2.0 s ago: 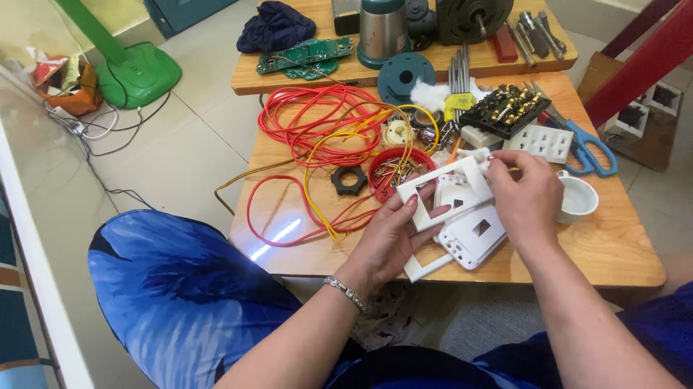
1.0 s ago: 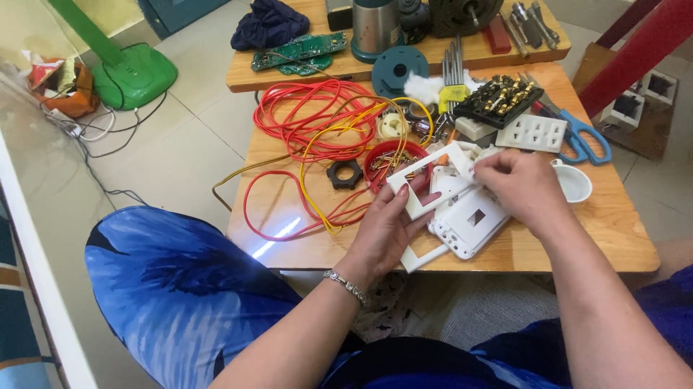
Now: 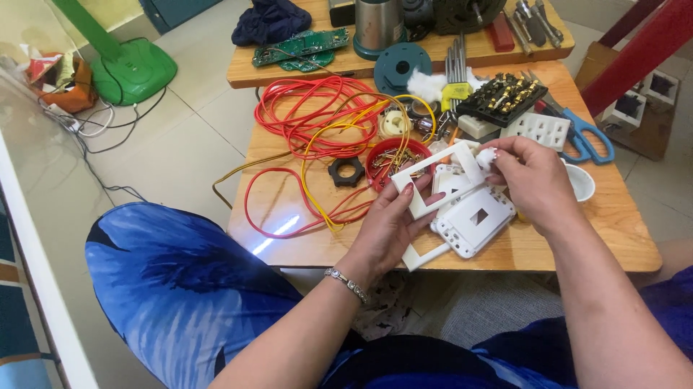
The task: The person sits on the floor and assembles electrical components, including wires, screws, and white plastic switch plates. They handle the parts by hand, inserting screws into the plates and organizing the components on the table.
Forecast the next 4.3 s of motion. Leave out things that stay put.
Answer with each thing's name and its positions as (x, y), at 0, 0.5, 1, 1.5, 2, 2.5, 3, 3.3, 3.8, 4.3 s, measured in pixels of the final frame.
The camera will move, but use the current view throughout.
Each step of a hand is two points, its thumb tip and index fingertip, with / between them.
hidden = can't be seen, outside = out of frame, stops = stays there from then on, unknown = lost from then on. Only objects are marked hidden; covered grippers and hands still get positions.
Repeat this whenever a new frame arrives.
small white cotton wad: (486, 159) (473, 160) (469, 158) (464, 156) hidden hidden hidden hidden (483, 169) hidden
right hand: (498, 157)/(483, 152) (481, 158)/(475, 153) (480, 163)/(477, 154) (475, 159)/(469, 153) (482, 176)/(480, 172) (476, 181)/(474, 174) (482, 185)/(483, 183) (480, 182)/(481, 174) (488, 179)/(489, 171) (489, 177)/(487, 171)

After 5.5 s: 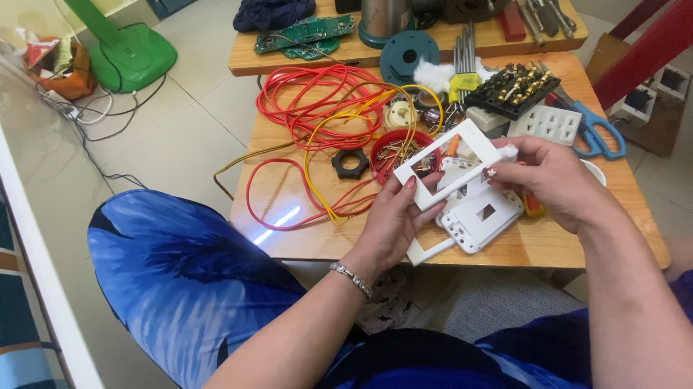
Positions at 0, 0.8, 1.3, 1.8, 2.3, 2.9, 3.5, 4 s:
white rectangular switch plate frame: (447, 164) (450, 168) (448, 175) (454, 183) (449, 188) (450, 191) (460, 185) (463, 188)
left hand: (410, 181)/(420, 172) (415, 183)/(424, 176) (421, 187)/(412, 157) (426, 188)/(432, 173) (429, 187)/(434, 172) (431, 193)/(434, 173) (431, 191)/(435, 174) (434, 192)/(440, 175)
right hand: (498, 173)/(491, 149) (496, 165)/(493, 159) (509, 156)/(507, 147) (481, 161)/(479, 147) (436, 171)/(429, 162) (423, 169)/(426, 165) (477, 152)/(477, 152) (479, 154)/(477, 154)

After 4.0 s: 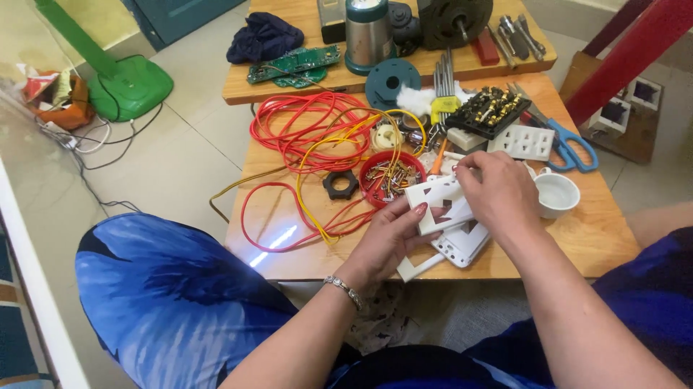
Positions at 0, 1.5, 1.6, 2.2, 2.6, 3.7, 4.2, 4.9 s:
white rectangular switch plate frame: (449, 202) (449, 207) (449, 209) (454, 204) (448, 205) (464, 182) (445, 187) (451, 175)
small white cotton wad: hidden hidden hidden hidden hidden (483, 159) (432, 170) (472, 157)
left hand: (422, 207)/(428, 190) (416, 207)/(422, 196) (417, 208)/(423, 198) (440, 204)/(444, 192) (433, 205)/(437, 194) (443, 209)/(443, 189) (433, 203)/(438, 191) (431, 202)/(431, 185)
right hand: (463, 170)/(462, 170) (468, 176)/(466, 179) (467, 177)/(464, 178) (449, 181)/(447, 177) (437, 186)/(439, 181) (490, 164)/(491, 155) (439, 182)/(438, 177) (481, 159)/(479, 155)

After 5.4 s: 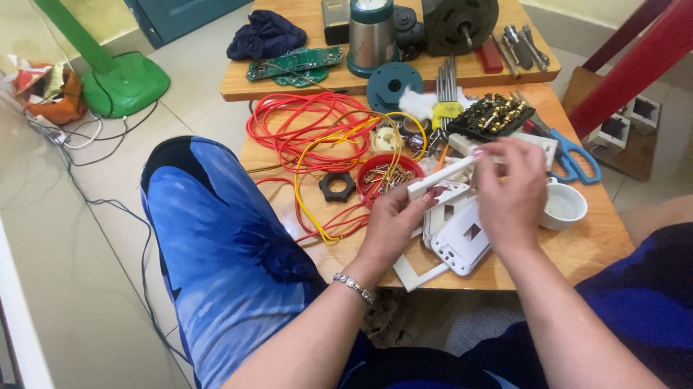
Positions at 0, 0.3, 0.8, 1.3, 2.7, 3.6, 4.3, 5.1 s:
white rectangular switch plate frame: (449, 173) (451, 176) (444, 209) (445, 209) (459, 202) stops
small white cotton wad: (479, 153) (489, 146) (456, 159) (457, 158) (459, 156) (457, 162) (458, 160) (428, 165)
left hand: (426, 200)/(426, 184) (443, 206)/(441, 184) (450, 198)/(449, 178) (434, 189)/(436, 171) (435, 199)/(427, 159) (437, 197)/(426, 158) (439, 197)/(426, 156) (443, 197)/(427, 157)
right hand: (482, 153)/(482, 151) (491, 148)/(490, 145) (458, 162)/(456, 159) (462, 162)/(459, 159) (464, 165)/(463, 153) (468, 171)/(461, 154) (465, 164)/(461, 154) (437, 170)/(432, 162)

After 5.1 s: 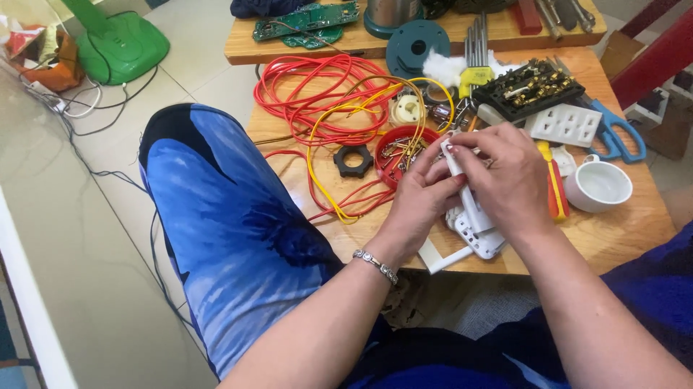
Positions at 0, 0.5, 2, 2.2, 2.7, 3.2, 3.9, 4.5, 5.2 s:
white rectangular switch plate frame: (479, 184) (480, 185) (479, 186) (485, 181) (492, 184) (491, 163) (485, 159) (472, 160) (487, 164)
small white cotton wad: (448, 144) (462, 136) hidden hidden (481, 135) (500, 126) hidden hidden (512, 131)
left hand: (463, 179)/(446, 135) (468, 180)/(451, 135) (472, 185)/(452, 140) (468, 187)/(451, 142) (458, 168)/(465, 151) (452, 170)/(454, 148) (453, 167)/(455, 141) (453, 168)/(456, 144) (464, 183)/(463, 143)
right hand: (458, 149)/(453, 140) (471, 143)/(470, 133) (471, 144)/(472, 138) (504, 134)/(504, 136) (490, 139)/(482, 135) (511, 122)/(508, 125) (479, 129)/(482, 129) (465, 142)/(463, 138) (522, 135)/(516, 131)

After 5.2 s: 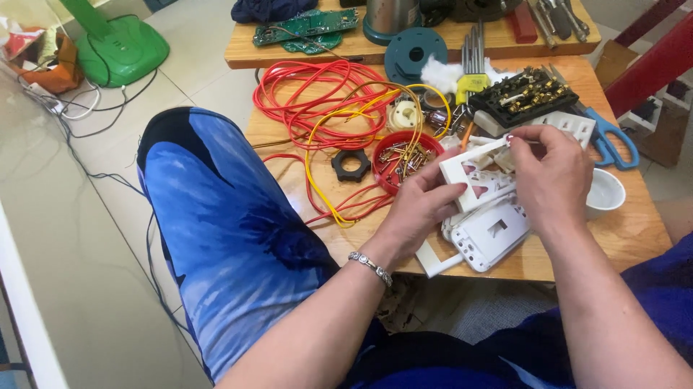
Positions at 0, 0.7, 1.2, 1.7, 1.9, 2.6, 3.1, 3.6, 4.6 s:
white rectangular switch plate frame: (484, 172) (480, 176) (479, 175) (484, 186) (482, 199) (480, 206) (478, 209) (477, 160) (470, 153)
small white cotton wad: (508, 139) hidden hidden hidden hidden hidden hidden (504, 138) (472, 141)
left hand: (461, 191)/(460, 151) (458, 191)/(460, 153) (455, 189)/(458, 151) (441, 168)/(449, 147) (443, 164)/(454, 142) (452, 169)/(449, 155) (447, 171)/(449, 157) (447, 169)/(451, 149) (453, 170)/(446, 157)
right hand: (518, 143)/(513, 139) (492, 151)/(491, 148) (490, 151)/(487, 147) (505, 144)/(498, 135) (491, 161)/(482, 164) (477, 173)/(462, 172) (475, 174)/(460, 173) (514, 136)/(501, 122) (485, 147)/(480, 138)

